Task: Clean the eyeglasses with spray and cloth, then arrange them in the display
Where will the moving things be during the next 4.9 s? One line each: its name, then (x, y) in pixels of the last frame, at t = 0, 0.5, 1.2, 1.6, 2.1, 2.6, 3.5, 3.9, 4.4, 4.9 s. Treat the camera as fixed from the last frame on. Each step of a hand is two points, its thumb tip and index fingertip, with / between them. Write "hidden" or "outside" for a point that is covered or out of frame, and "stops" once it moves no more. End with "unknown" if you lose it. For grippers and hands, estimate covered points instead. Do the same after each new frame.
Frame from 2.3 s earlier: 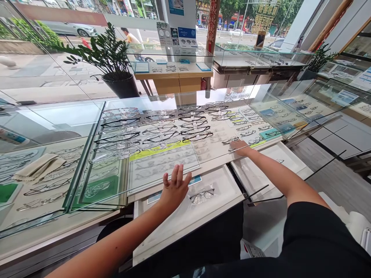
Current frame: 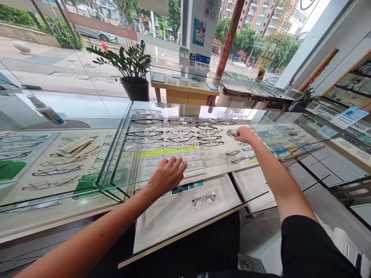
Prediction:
dark thin-framed eyeglasses: (234, 135) (223, 180) (209, 163) (226, 148) (225, 146) (224, 146) (223, 145) (224, 145) stops
left hand: (179, 170)/(184, 164) (180, 170)/(184, 164) (178, 170)/(182, 166) (174, 172)/(179, 169) (172, 174)/(176, 171) (171, 176)/(176, 172) (171, 176)/(175, 173) (171, 176)/(175, 172) stops
right hand: (237, 137)/(237, 139) (233, 182)/(233, 180) (214, 163)/(212, 162) (227, 148)/(225, 148) (228, 146)/(226, 147) (227, 147)/(226, 147) (226, 147)/(223, 143) (228, 147)/(227, 146) (230, 146)/(229, 148) (231, 148)/(229, 149)

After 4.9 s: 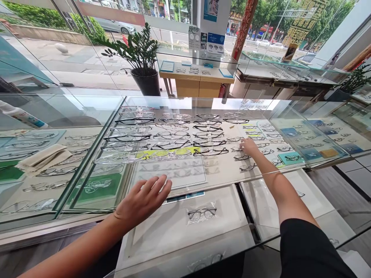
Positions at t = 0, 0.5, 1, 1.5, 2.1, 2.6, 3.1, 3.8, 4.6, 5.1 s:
thin metal-framed eyeglasses: (235, 118) (235, 118) (235, 118) (235, 118) (235, 118) (235, 118) (235, 118) (232, 116) (252, 138) (235, 201)
left hand: (162, 186)/(169, 183) (164, 187)/(168, 184) (164, 188)/(167, 185) (165, 186)/(167, 184) (168, 182)/(172, 180) (172, 180)/(178, 173) (176, 180)/(179, 169) (177, 184)/(176, 176) (180, 179)/(179, 169) (181, 179)/(179, 168)
right hand: (243, 148)/(241, 149) (238, 145)/(235, 142) (238, 145)/(235, 142) (240, 144)/(236, 143) (236, 151)/(236, 151) (226, 189)/(226, 191) (240, 131)/(243, 133) (238, 119)/(235, 119) (255, 139)/(255, 141) (247, 198)/(247, 198)

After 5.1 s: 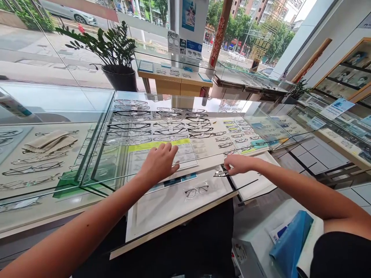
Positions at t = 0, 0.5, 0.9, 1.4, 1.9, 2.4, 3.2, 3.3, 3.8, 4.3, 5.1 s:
thin metal-framed eyeglasses: (221, 172) (217, 152) (215, 138) (213, 129) (212, 132) (211, 131) (211, 130) (211, 129) (217, 131) stops
left hand: (176, 163)/(174, 154) (173, 163)/(171, 158) (170, 164)/(167, 164) (164, 169)/(161, 172) (161, 173)/(159, 175) (161, 171)/(159, 174) (160, 170)/(160, 173) (161, 170)/(160, 173) (165, 166)/(164, 165) (171, 161)/(173, 158) (175, 159)/(177, 155)
right hand: (231, 172)/(230, 172) (221, 152)/(220, 153) (217, 138)/(215, 139) (217, 132)/(213, 131) (216, 133)/(214, 134) (217, 133)/(212, 131) (214, 129)/(212, 130) (214, 127)/(212, 129) unknown

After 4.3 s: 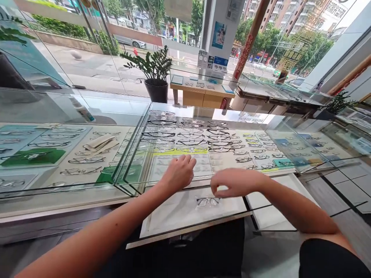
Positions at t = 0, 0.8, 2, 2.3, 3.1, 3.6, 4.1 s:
bunch of dark brown eyeglasses: (220, 148) (220, 145) (226, 187) (226, 170) (223, 167) stops
left hand: (189, 170)/(191, 167) (193, 168)/(195, 165) (160, 172)/(162, 165) (160, 173)/(161, 167) (157, 174)/(158, 169) stops
right hand: (216, 193)/(217, 194) (224, 147)/(222, 147) (234, 188)/(233, 187) (230, 171)/(229, 171) (226, 167)/(224, 168) (227, 168)/(224, 166) (226, 169)/(223, 165)

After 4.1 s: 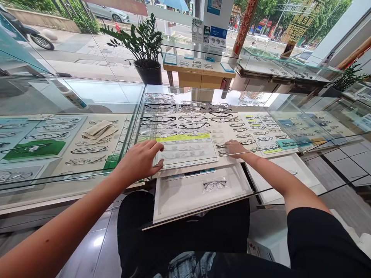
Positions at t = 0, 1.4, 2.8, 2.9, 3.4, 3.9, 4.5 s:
right hand: (229, 152)/(225, 148) (230, 152)/(227, 152) (228, 151)/(225, 151) (224, 155)/(223, 156) (204, 178)/(208, 183) (227, 117)/(226, 118) (226, 120)/(224, 121)

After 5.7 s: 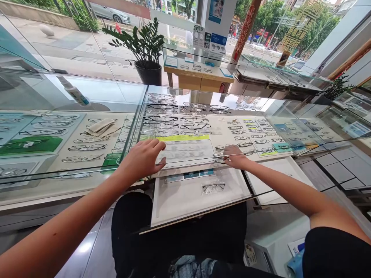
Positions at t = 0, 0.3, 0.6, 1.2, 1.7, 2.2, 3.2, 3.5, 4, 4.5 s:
bunch of black eyeglasses: (220, 158) (222, 144) (221, 140) (220, 139) stops
bunch of dark eyeglasses with tag: (221, 111) (221, 111) (221, 111) (221, 111) (221, 111) (221, 111) (221, 111) (221, 111) (221, 111) (213, 111)
left hand: (163, 157)/(163, 153) (162, 159)/(162, 155) (161, 160)/(161, 158) (160, 162)/(158, 160) (159, 161)/(158, 160) (159, 161)/(157, 160) (161, 159)/(160, 158) (162, 158)/(161, 157) stops
right hand: (226, 159)/(225, 160) (225, 145)/(222, 146) (223, 141)/(222, 142) (223, 141)/(221, 141) (222, 141)/(220, 138) (222, 139)/(219, 137) (209, 176)/(210, 178) (219, 157)/(219, 159) (222, 113)/(221, 112) (221, 114)/(220, 114)

